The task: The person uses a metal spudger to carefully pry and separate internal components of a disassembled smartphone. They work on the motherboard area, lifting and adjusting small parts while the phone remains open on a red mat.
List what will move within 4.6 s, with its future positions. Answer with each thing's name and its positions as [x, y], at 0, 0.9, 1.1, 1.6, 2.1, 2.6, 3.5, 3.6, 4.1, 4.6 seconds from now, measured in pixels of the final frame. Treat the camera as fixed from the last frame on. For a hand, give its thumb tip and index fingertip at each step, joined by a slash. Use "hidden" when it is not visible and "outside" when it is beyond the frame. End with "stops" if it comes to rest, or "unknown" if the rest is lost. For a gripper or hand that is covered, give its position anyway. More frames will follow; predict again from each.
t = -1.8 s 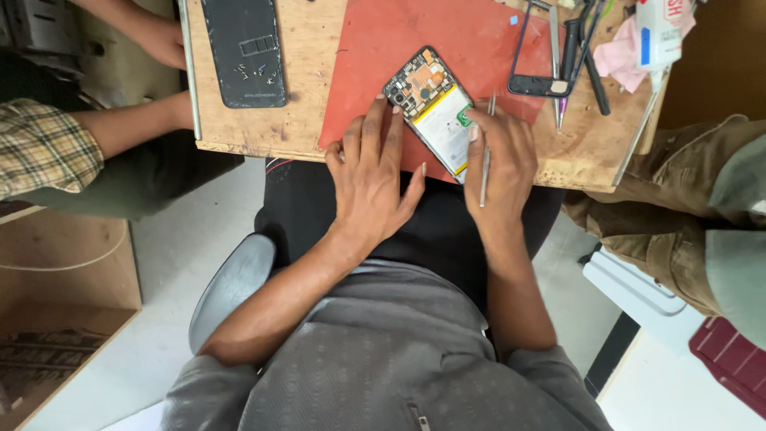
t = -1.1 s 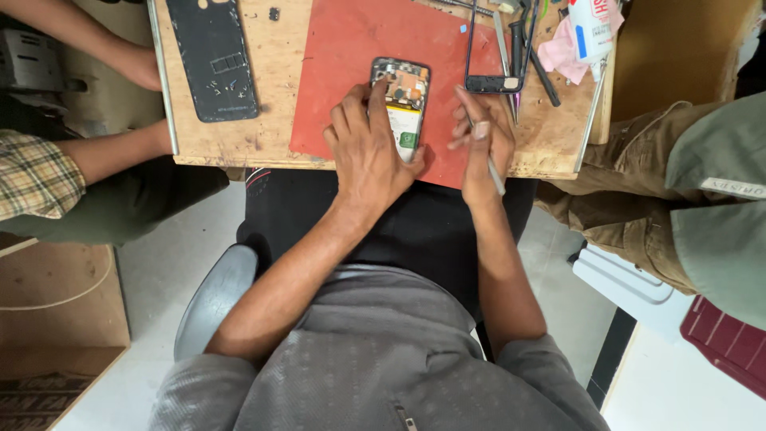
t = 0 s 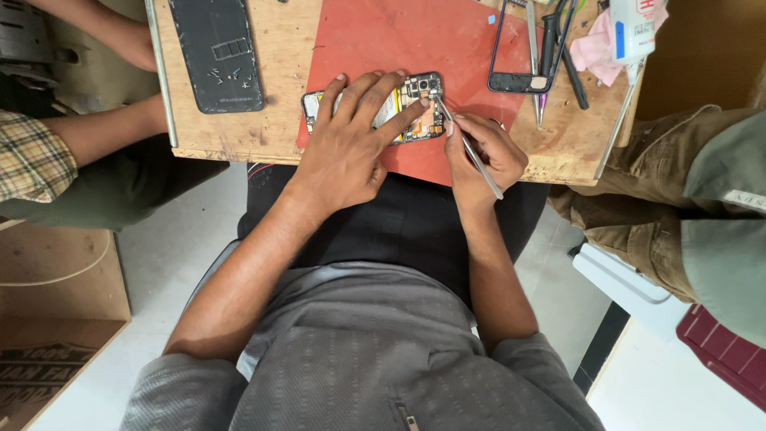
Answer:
metal tweezers: [470, 150] [487, 117] [465, 155] [456, 158] [481, 122] [470, 150] [453, 158] [464, 151] [470, 142] [463, 150]
right hand: [450, 121]/[459, 116] [450, 99]/[455, 94] [444, 119]/[453, 110] [441, 119]/[449, 112] [450, 104]/[453, 96] [451, 120]/[458, 112] [439, 122]/[446, 114] [442, 117]/[450, 106] [446, 113]/[449, 100] [445, 120]/[452, 111]

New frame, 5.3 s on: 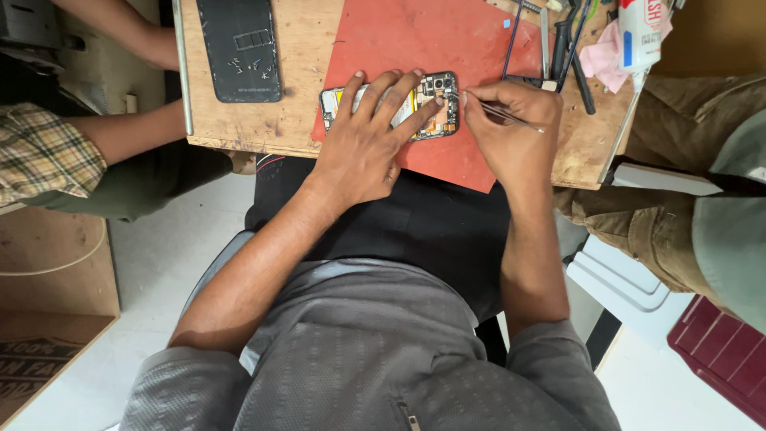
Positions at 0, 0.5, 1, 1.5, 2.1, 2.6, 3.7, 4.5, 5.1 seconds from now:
metal tweezers: [502, 115] [482, 150] [474, 158] [466, 160] [470, 159] [480, 156] [473, 159] stops
right hand: [468, 94]/[471, 89] [461, 124]/[471, 116] [455, 123]/[464, 117] [450, 126]/[462, 119] [453, 125]/[463, 119] [460, 121]/[466, 120] [455, 124]/[465, 117] stops

